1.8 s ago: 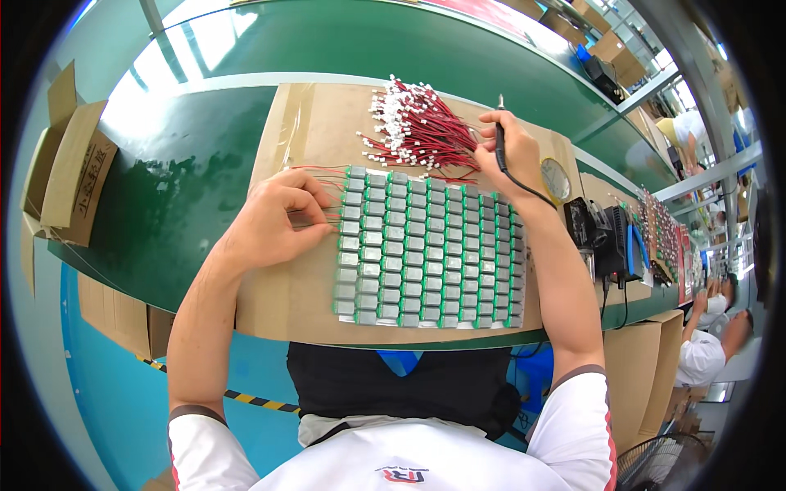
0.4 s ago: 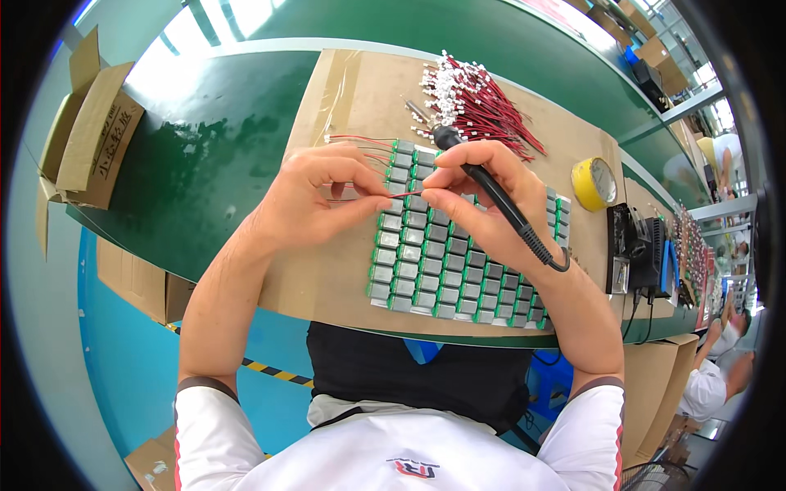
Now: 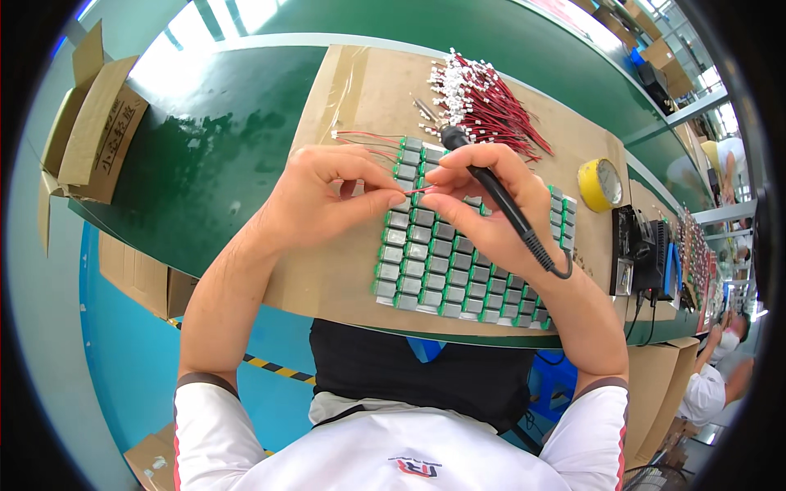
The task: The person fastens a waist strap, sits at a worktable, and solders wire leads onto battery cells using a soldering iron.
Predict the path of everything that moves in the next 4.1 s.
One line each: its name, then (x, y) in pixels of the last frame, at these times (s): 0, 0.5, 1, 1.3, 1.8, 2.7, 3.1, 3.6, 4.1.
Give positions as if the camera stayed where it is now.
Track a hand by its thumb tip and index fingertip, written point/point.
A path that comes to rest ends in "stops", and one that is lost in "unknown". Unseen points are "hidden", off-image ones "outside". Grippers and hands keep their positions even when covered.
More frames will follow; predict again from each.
black soldering iron: (485, 179) (478, 177) (472, 186) (476, 190) (488, 245) (481, 247) (480, 247) (484, 246) (488, 236)
red and black wire lead with white connector: (411, 191) (409, 197) (408, 197) (383, 182) (359, 199) stops
left hand: (393, 202)/(394, 195) (396, 207)/(391, 200) (400, 209)/(399, 202) (382, 193)/(378, 189) (364, 205)/(357, 204) unknown
right hand: (433, 199)/(446, 163) (431, 197)/(439, 164) (426, 201)/(434, 173) (448, 194)/(443, 161) (481, 251)/(473, 217) (477, 253)/(467, 222) (477, 254)/(467, 224) (481, 251)/(471, 221) (484, 243)/(473, 210)

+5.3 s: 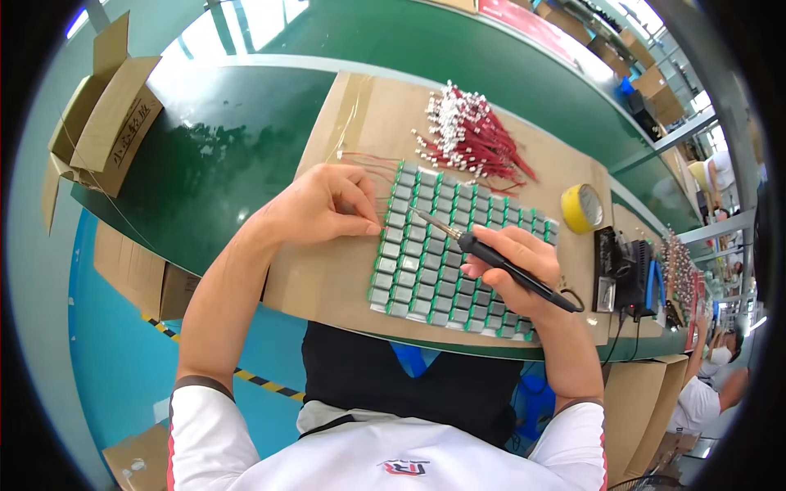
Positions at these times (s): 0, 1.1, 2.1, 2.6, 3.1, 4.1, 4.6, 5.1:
black soldering iron: (494, 258) (466, 276) (465, 276) (470, 273) (575, 280) (623, 287) stops
red and black wire lead with white connector: (366, 221) (349, 225) (349, 223) (348, 224) (343, 226) (391, 164) (409, 142) (405, 141)
left hand: (370, 234)/(373, 227) (364, 240)/(353, 238) (365, 237)/(354, 236) (363, 239)/(352, 238) (347, 238)/(339, 236) (368, 229)/(366, 224) (402, 132)/(406, 127) (389, 135)/(387, 131)
right hand: (482, 285)/(478, 225) (455, 288)/(452, 255) (460, 285)/(452, 253) (465, 285)/(458, 251) (558, 281)/(557, 253) (546, 382)/(539, 381) (478, 421)/(480, 426) (477, 448)/(471, 442)

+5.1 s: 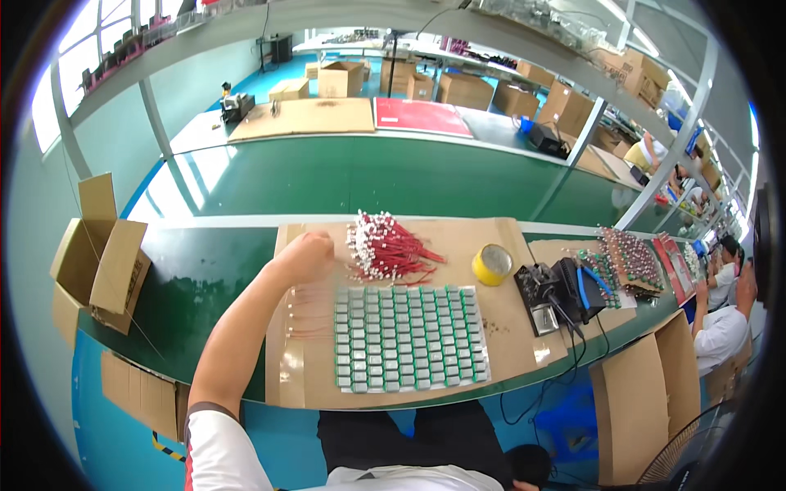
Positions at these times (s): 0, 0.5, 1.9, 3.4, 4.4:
black soldering iron: (556, 307) (556, 307) (556, 307) (556, 307) (553, 290)
red and black wire lead with white connector: (340, 261) (327, 255) (301, 269) (314, 339) (311, 343)
left hand: (327, 260)/(325, 257) (311, 257)/(311, 256) (303, 256)/(300, 255) (328, 341)/(328, 341) (321, 345)/(319, 347)
right hand: (507, 485)/(499, 483) (563, 484)/(557, 480) outside (573, 294)/(563, 292) (563, 280)/(563, 285)

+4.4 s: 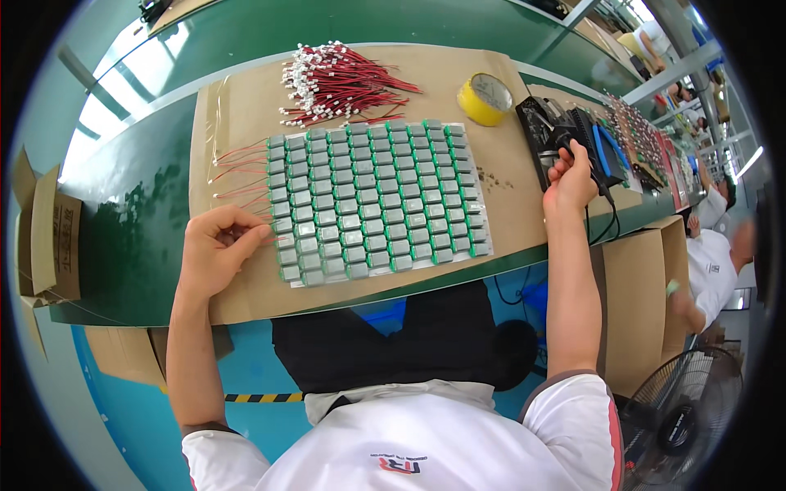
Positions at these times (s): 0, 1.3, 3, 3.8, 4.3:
black soldering iron: (567, 147) (352, 201) (347, 215) stops
right hand: (573, 139)/(572, 145) (380, 206)/(348, 181) (368, 226)/(343, 201) (373, 224)/(346, 196) (375, 224)/(347, 198)

